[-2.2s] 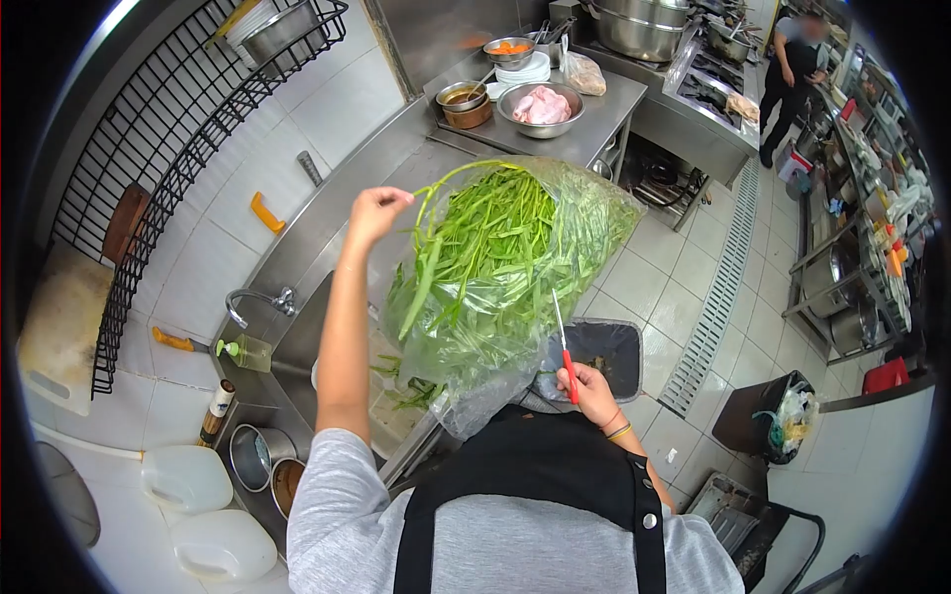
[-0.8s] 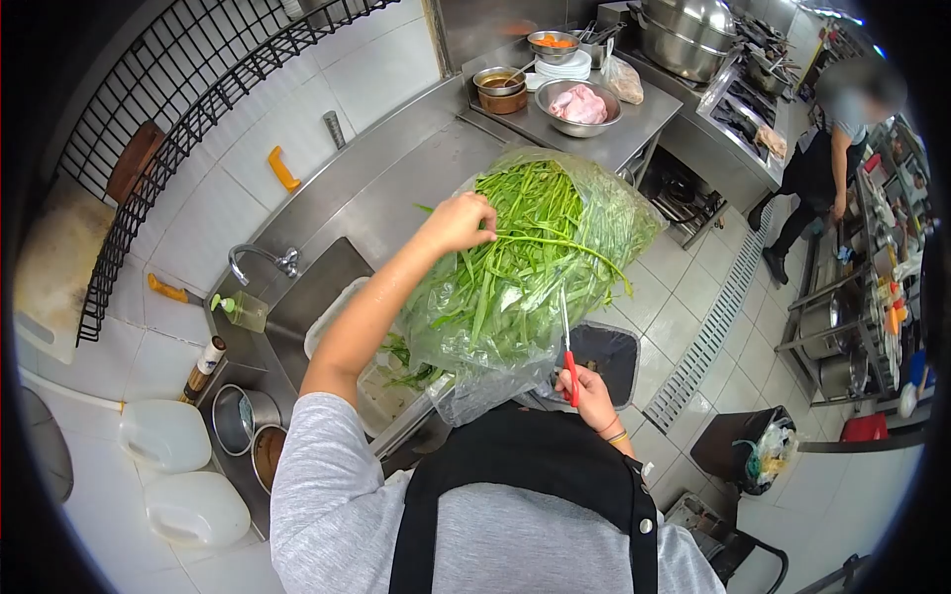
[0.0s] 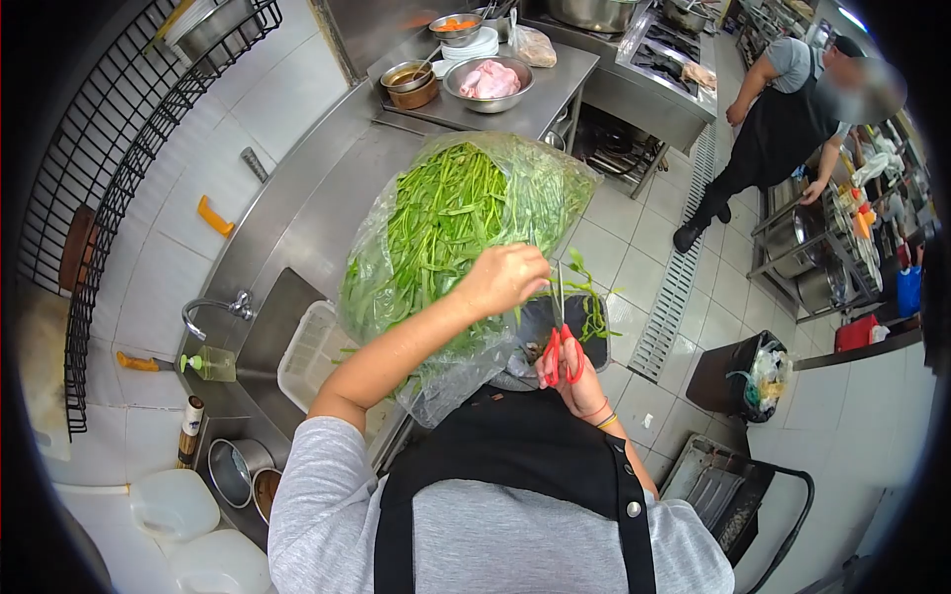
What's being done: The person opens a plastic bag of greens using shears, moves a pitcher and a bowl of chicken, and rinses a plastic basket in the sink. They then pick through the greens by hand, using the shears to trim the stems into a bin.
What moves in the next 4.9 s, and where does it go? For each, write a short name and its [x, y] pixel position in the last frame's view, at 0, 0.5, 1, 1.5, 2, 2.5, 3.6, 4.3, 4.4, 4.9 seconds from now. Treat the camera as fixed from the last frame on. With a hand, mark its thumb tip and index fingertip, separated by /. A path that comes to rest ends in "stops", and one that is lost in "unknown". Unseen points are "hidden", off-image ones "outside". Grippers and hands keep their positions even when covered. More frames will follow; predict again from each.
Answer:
red-handled shears: [560, 330] [590, 360] [591, 336] [560, 344] [591, 340] [596, 355] [554, 346] [587, 356] [594, 369] [602, 357]
long curved green stalk: [565, 279] [552, 327] hidden hidden hidden hidden hidden hidden hidden hidden
leafy green stalk: hidden hidden [415, 239] [501, 228] [576, 286] [511, 302] hidden hidden hidden hidden
leafy green stalk: hidden hidden hidden hidden hidden hidden [442, 237] [561, 280] [557, 292] [501, 324]
left hand: [545, 283]/[540, 276] [564, 298]/[560, 293] [420, 241]/[408, 242] [485, 248]/[479, 242] [561, 294]/[557, 283] [524, 316]/[519, 307] [445, 240]/[435, 240] [547, 295]/[544, 289] [554, 303]/[550, 297] [517, 318]/[508, 313]
right hand: [571, 338]/[550, 370] [593, 362]/[581, 387] [597, 341]/[578, 367] [562, 367]/[557, 387] [597, 354]/[580, 385] [593, 358]/[583, 382] [550, 367]/[552, 381] [592, 376]/[581, 401] [600, 384]/[589, 408] [602, 362]/[599, 390]

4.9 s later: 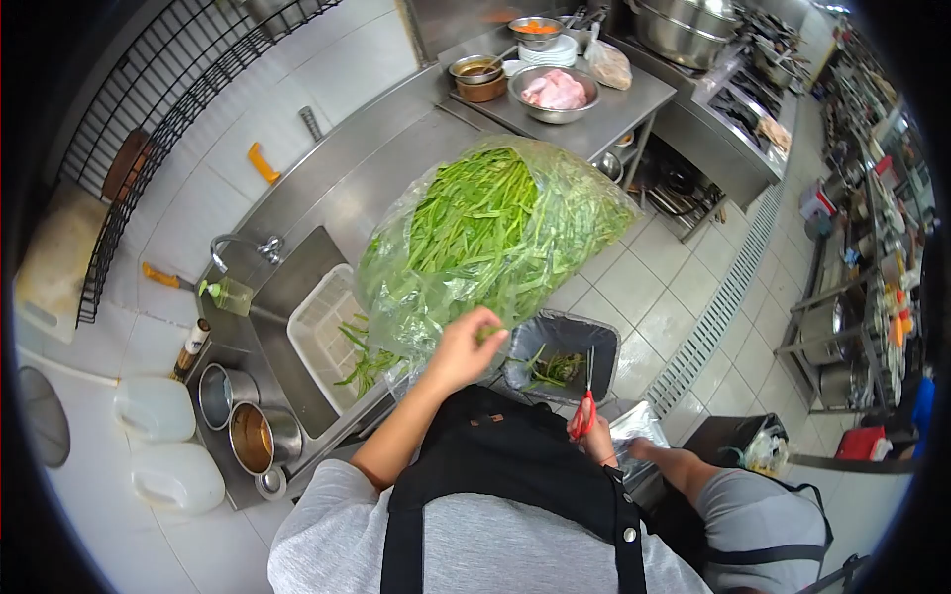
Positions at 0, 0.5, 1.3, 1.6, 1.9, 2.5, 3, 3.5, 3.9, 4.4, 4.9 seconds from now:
red-handled shears: [587, 395] [575, 358] [549, 345] [542, 342] [545, 340] [579, 371] [580, 367] [564, 351] [571, 366] [523, 330] [457, 283]
leafy green stalk: hidden hidden [438, 215] [468, 214] [508, 213] [550, 314] [340, 335] hidden hidden hidden hidden
broad-leaved green stalk: hidden hidden hidden hidden hidden hidden hidden [437, 238] [395, 134] [428, 195] [420, 231]
left hand: [505, 332]/[498, 326] [449, 232]/[440, 229] [441, 215]/[438, 201] [459, 224]/[452, 219] [493, 221]/[488, 213] [553, 319]/[549, 310] [332, 317]/[329, 310] [440, 237]/[430, 225] [380, 134]/[374, 129] [415, 204]/[415, 207] [422, 236]/[414, 220]
right hand: [585, 400]/[574, 426] [575, 366]/[558, 391] [543, 356]/[531, 379] [531, 360]/[525, 376] [534, 365]/[526, 375] [575, 377]/[555, 399] [576, 372]/[560, 397] [554, 359]/[544, 379] [561, 373]/[549, 392] [519, 345]/[511, 368] [456, 302]/[456, 330]

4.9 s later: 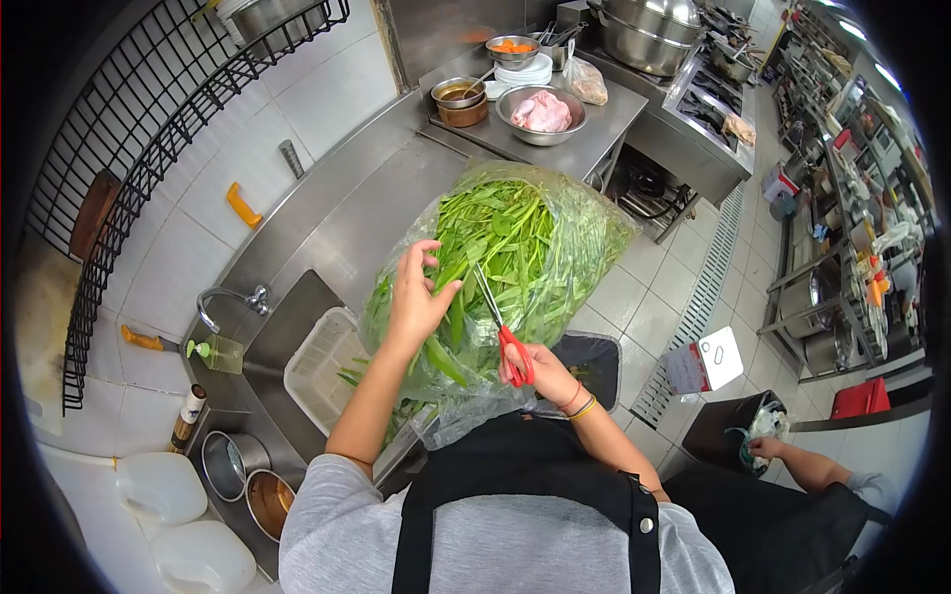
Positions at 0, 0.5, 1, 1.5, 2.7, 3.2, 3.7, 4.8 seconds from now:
red-handled shears: [502, 327] [486, 316] [485, 311] [481, 301] [529, 299] [516, 293] [551, 308] [638, 116]
broad-leaved green stalk: [455, 276] [445, 279] [443, 282] [442, 291] hidden hidden hidden hidden
green stem piece: hidden hidden hidden hidden [491, 239] [495, 248] [439, 269] hidden
left hand: [457, 281]/[446, 265] [440, 275]/[431, 271] [449, 276]/[438, 271] [448, 285]/[436, 282] [480, 250]/[473, 252] [478, 259]/[479, 265] [455, 268]/[454, 273] [371, 308]/[351, 295]
right hand: [506, 346]/[505, 374] [490, 326]/[493, 364] [491, 318]/[494, 359] [482, 311]/[484, 339] [531, 311]/[530, 339] [523, 302]/[519, 337] [549, 325]/[544, 345] [601, 133]/[633, 123]

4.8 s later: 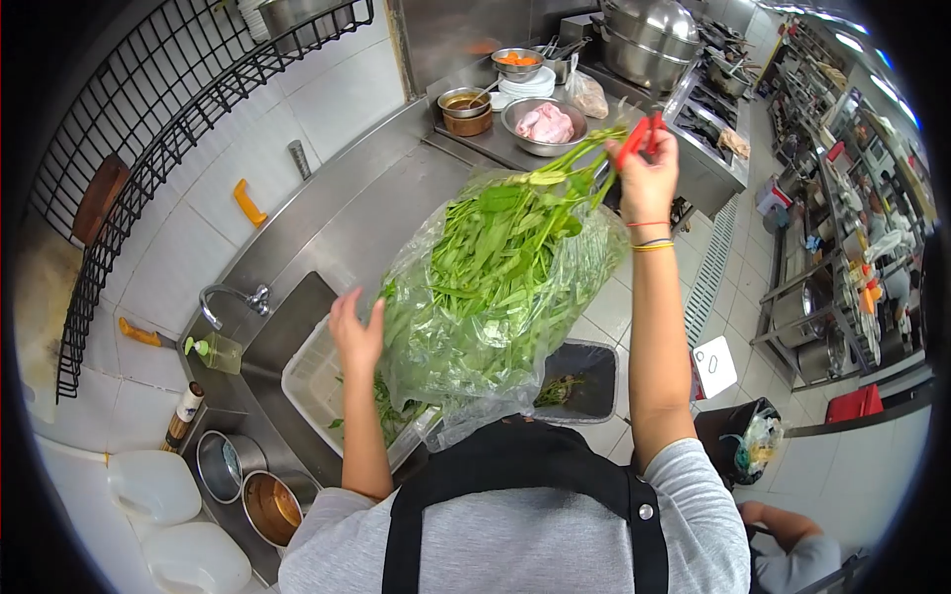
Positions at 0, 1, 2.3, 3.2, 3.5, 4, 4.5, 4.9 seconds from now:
red-handled shears: [645, 128] [637, 380] [640, 364] [657, 397] [657, 395] [653, 396] [638, 389] [623, 384]
bunch of leafy green stalks: [553, 178] [629, 311] [629, 333] [652, 343] [653, 338] [639, 319] [625, 338] [557, 340]
left hand: [381, 307]/[361, 295] [622, 308]/[623, 297] [628, 334]/[621, 330] [651, 336]/[643, 330] [653, 333]/[649, 333] [647, 328]/[647, 323] [637, 351]/[637, 346] [573, 341]/[576, 334]
right hand: [610, 143]/[640, 135] [643, 392]/[617, 412] [643, 377]/[617, 400] [658, 411]/[629, 427] [654, 411]/[630, 426] [660, 409]/[630, 429] [636, 401]/[618, 421] [625, 392]/[605, 414]

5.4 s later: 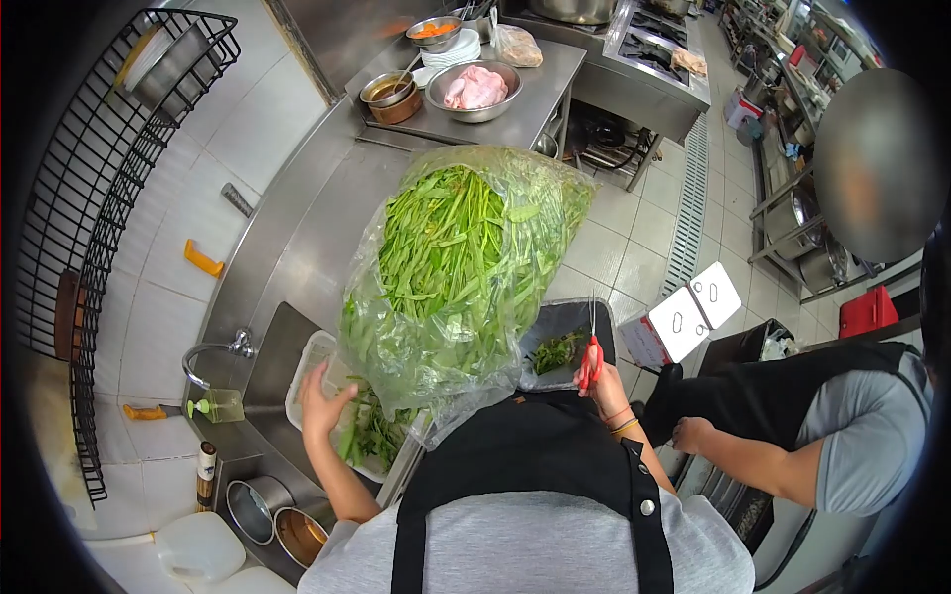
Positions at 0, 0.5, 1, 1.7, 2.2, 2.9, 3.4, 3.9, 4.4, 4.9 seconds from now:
red-handled shears: [593, 343] [594, 345] [597, 356] [589, 357] [611, 371] [617, 385] [615, 365] [632, 355] [611, 351] [606, 348]
leafy green stalk: hidden [476, 239] [393, 196] [532, 261] [573, 283] [596, 329] [443, 255] [411, 277] hidden hidden
small bunch of green stalks: hidden hidden hidden hidden hidden hidden hidden hidden [431, 265] [344, 181]
left hand: [353, 389]/[328, 366] [488, 240]/[472, 242] [399, 195]/[387, 199] [502, 273]/[490, 274] [555, 293]/[542, 283] [604, 332]/[596, 325] [444, 215]/[446, 212] [423, 243]/[413, 238] [442, 263]/[422, 259] [362, 178]/[355, 178]
right hand: [597, 346]/[583, 376] [595, 353]/[584, 380] [597, 365]/[585, 390] [622, 387]/[580, 413] [638, 393]/[598, 424] [613, 403]/[606, 420] [617, 375]/[605, 403] [634, 365]/[618, 393] [612, 362]/[600, 388] [606, 361]/[596, 384]

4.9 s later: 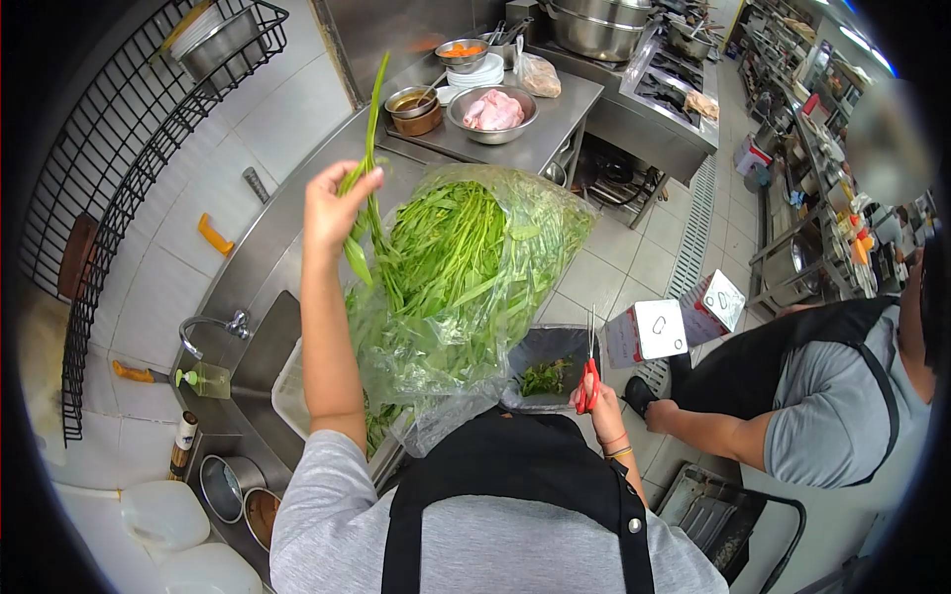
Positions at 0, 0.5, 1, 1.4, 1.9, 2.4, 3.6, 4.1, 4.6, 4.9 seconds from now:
red-handled shears: [590, 364] [589, 371] [541, 338] [558, 327] [627, 342] [585, 379] [577, 359] [563, 362] [547, 357] [541, 359]
small bunch of green stalks: [366, 175] [406, 178] [482, 258] [518, 252] [601, 294] [477, 321] hidden hidden hidden hidden
bunch of long green stalks: hidden hidden hidden hidden hidden hidden [338, 180] [468, 233] [463, 232] [457, 200]
left hand: [383, 175]/[376, 175] [439, 195]/[425, 175] [458, 271]/[447, 257] [501, 253]/[492, 244] [589, 296]/[584, 285] [484, 329]/[474, 321] [341, 165]/[338, 166] [432, 197]/[424, 182] [451, 236]/[449, 225] [445, 210]/[437, 200]
right hand: [588, 376]/[577, 398] [588, 384]/[577, 407] [553, 349]/[542, 382] [572, 341]/[548, 375] [642, 359]/[605, 384] [592, 381]/[573, 408] [580, 369]/[563, 396] [565, 371]/[553, 398] [546, 372]/[539, 394] [537, 378]/[532, 397]

